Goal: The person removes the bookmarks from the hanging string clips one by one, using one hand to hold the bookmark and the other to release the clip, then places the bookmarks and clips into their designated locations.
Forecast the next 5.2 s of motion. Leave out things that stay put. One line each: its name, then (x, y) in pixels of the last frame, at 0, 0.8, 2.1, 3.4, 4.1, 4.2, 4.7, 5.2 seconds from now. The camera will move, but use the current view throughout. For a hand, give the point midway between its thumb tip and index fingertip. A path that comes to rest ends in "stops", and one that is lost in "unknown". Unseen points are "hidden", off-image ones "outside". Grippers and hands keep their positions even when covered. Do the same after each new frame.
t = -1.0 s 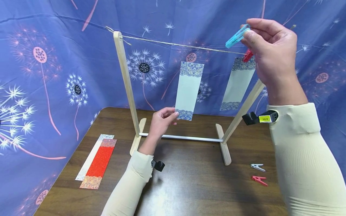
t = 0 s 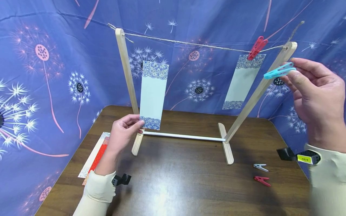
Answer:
white bookmark with blue patterned ends: (153, 95) (107, 112) (103, 150) (105, 164) (105, 165) (105, 165) (106, 165) (108, 163)
turquoise clothespin: (279, 71) (285, 108) (287, 159) (276, 176) (273, 177) stops
left hand: (145, 121) (102, 138) (91, 169) (91, 181) (90, 181) (89, 181) stops
right hand: (298, 65) (304, 107) (303, 163) (290, 180) stops

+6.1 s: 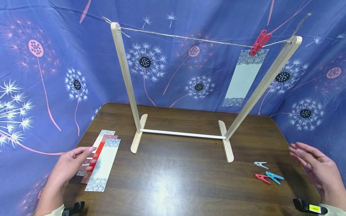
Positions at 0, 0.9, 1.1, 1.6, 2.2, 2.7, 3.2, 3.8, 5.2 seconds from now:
left hand: (96, 151) (130, 123) (138, 118) (166, 107) (196, 99) (212, 97) (224, 98) (228, 101) (229, 102)
right hand: (303, 147) (313, 92) (313, 81) (315, 52) (307, 25) (288, 22) (278, 28) (274, 31) (276, 30)

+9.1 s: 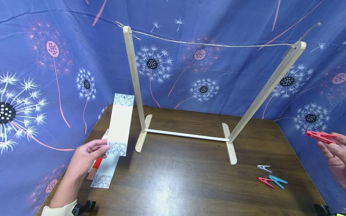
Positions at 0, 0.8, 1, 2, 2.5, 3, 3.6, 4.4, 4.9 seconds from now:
white bookmark with blue patterned ends: (120, 125) (118, 147) (118, 151) (114, 165) (112, 167) (111, 169) stops
large red clothespin: (321, 137) (311, 159) (307, 162) hidden hidden hidden (285, 178) stops
left hand: (111, 146) (106, 162) (106, 168) (102, 180) (99, 184) (100, 185) (98, 185) stops
right hand: (339, 138) (328, 163) (322, 168) unknown

